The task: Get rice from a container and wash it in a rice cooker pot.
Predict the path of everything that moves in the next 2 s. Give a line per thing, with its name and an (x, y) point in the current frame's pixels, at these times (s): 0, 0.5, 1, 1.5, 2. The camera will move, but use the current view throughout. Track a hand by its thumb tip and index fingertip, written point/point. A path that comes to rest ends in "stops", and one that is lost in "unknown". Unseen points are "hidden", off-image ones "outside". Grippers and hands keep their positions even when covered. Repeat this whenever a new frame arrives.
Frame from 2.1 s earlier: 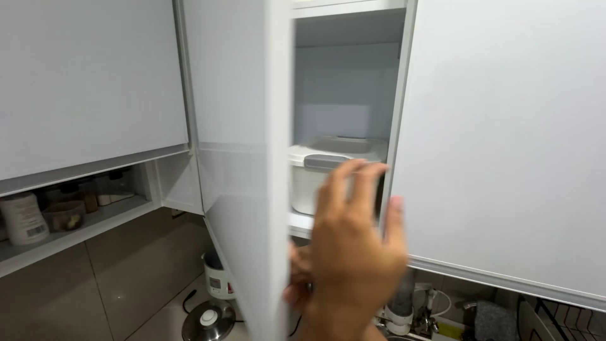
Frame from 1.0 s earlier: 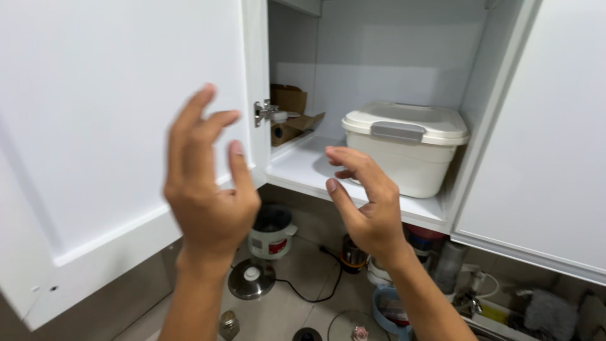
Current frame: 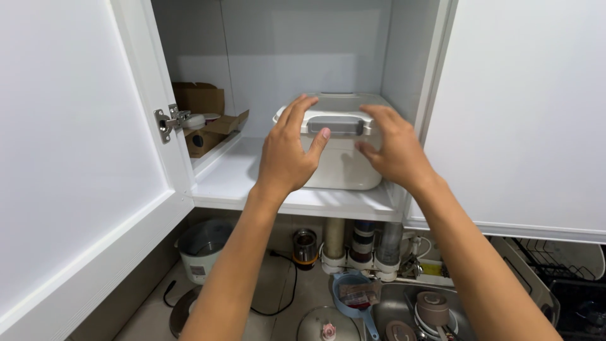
white plastic rice container: (339, 159) (339, 150) (339, 161) (344, 194) (346, 239)
white container lid with clear window and gray latches: (339, 106) (338, 100) (336, 107) (340, 124) (345, 146)
left hand: (327, 131)/(316, 99) (314, 134)/(303, 111) (307, 140)/(296, 114) (307, 165)/(300, 141) (303, 208)/(289, 188)
right hand: (359, 138)/(366, 105) (379, 125)/(364, 110) (381, 122)/(362, 115) (392, 154)/(372, 143) (401, 198)/(381, 183)

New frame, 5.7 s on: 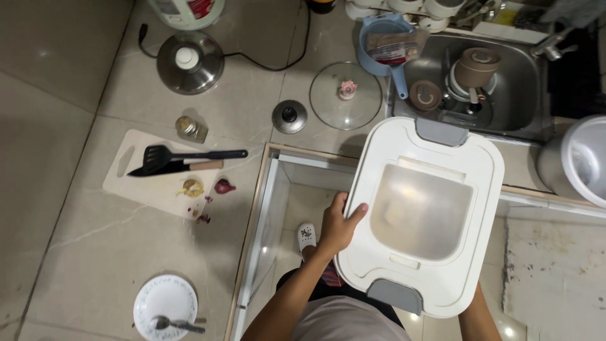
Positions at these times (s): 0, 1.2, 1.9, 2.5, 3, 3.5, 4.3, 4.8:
white plastic rice container: (417, 223) (447, 173) (482, 177) (495, 192) (496, 190) (495, 187) (505, 174) (495, 168)
white container lid with clear window and gray latches: (419, 216) (448, 168) (482, 172) (499, 188) (500, 186) (498, 184) (502, 169) (492, 163)
left hand: (365, 205)/(356, 200) (409, 166)/(397, 166) (438, 169)/(421, 166) (479, 259)/(483, 224) (451, 263)/(485, 228) (451, 262)/(483, 224) (500, 259)/(519, 215) (466, 241)/(502, 219)
right hand: (424, 335)/(421, 321) (528, 161)/(524, 153) (548, 216)/(544, 208) (480, 266)/(487, 248) (490, 263)/(486, 245) (485, 264)/(483, 248) (496, 114)/(503, 88) (490, 103)/(503, 74)

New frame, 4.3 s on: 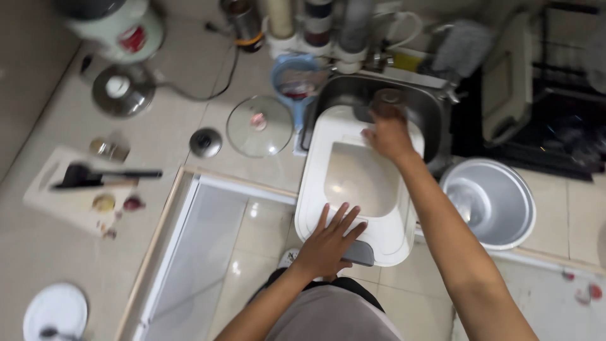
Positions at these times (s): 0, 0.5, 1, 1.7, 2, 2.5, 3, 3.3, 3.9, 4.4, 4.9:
white plastic rice container: (360, 188) (357, 183) (349, 186) (342, 174) (342, 173) (342, 174) (338, 170) stops
white container lid with clear window and gray latches: (360, 184) (359, 180) (349, 183) (343, 175) (343, 174) (344, 176) (346, 166) (310, 157) (219, 161) (213, 153) (220, 148)
left hand: (350, 268)/(363, 225) (325, 250)/(353, 229) (283, 213)/(306, 204) (266, 157)/(272, 138) (277, 158)/(261, 146) (276, 157)/(262, 147) (269, 146)/(257, 137) (224, 143)/(215, 134) (129, 172)/(123, 169) (97, 206)/(88, 208) (115, 205)/(106, 208)
right hand: (364, 136)/(368, 114) (364, 127)/(376, 104) (391, 143)/(413, 137) (401, 167)/(421, 181) (400, 167)/(420, 181) (404, 167)/(426, 178) (423, 159)/(429, 167) (387, 140)/(397, 145) (270, 127)/(284, 126) (238, 118)/(246, 111) (241, 116)/(249, 111)

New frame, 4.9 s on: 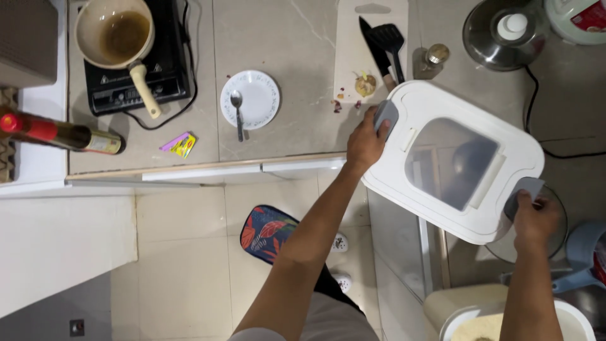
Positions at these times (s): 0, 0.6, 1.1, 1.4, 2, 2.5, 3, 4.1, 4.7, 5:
white container lid with clear window and gray latches: (453, 163) (452, 157) (452, 150) (456, 148) (438, 189) stops
left hand: (387, 121)/(374, 106) (397, 123)/(386, 98) (401, 122)/(390, 97) (438, 132)/(436, 105) (566, 328)/(594, 323) outside outside outside outside outside
right hand: (521, 193)/(531, 199) (507, 193)/(524, 194) (502, 191)/(545, 178) (506, 195)/(547, 180) (548, 334)/(596, 340) outside outside outside outside outside

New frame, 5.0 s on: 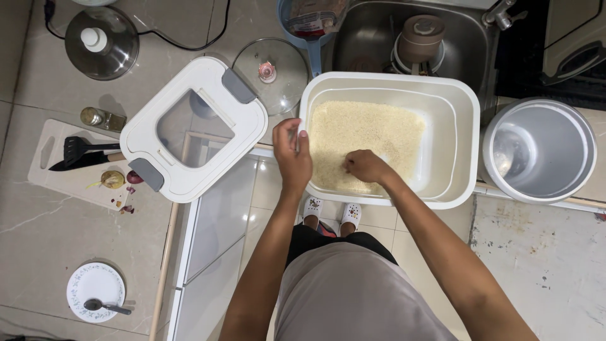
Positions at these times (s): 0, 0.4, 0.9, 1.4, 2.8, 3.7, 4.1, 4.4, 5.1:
translucent measuring cup: (347, 167) (332, 166) (346, 146) (401, 155) (557, 180) (409, 141) (362, 130) (324, 144) (321, 157)
left hand: (308, 133)/(308, 122) (301, 129)/(298, 119) (302, 131)/(297, 118) (345, 137)/(348, 117) (488, 176)/(505, 168) (348, 136)/(355, 123) (307, 141)/(311, 132) (300, 142)/(305, 136) (305, 134)/(311, 130)
right hand: (347, 165)/(349, 169) (333, 161)/(338, 171) (365, 138)/(361, 146) (430, 148)/(424, 156) (525, 186)/(529, 189) (387, 148)/(395, 151) (343, 140)/(355, 142) (321, 144)/(329, 149) (332, 150)/(332, 157)

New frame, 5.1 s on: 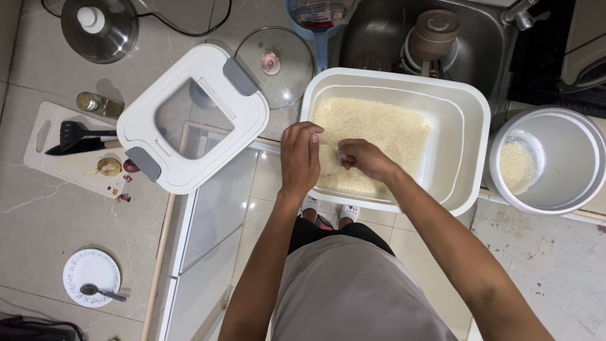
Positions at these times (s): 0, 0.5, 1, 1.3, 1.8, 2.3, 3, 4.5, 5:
translucent measuring cup: (329, 157) (384, 149) (523, 162) (534, 179) (546, 179) (553, 169) (361, 132) (329, 142) (350, 144)
left hand: (314, 135)/(320, 131) (361, 127)/(367, 125) (421, 146)/(424, 147) (427, 154)/(429, 155) (447, 171)/(450, 171) (455, 170)/(458, 172) (322, 130)/(330, 128) (298, 117)/(307, 117) (288, 113)/(293, 110)
right hand: (340, 150)/(339, 158) (412, 142)/(407, 155) (549, 177)/(538, 183) (530, 184)/(526, 189) (510, 187)/(515, 191) (514, 178)/(518, 183) (346, 147)/(355, 148) (354, 130)/(353, 141) (348, 139)/(357, 149)

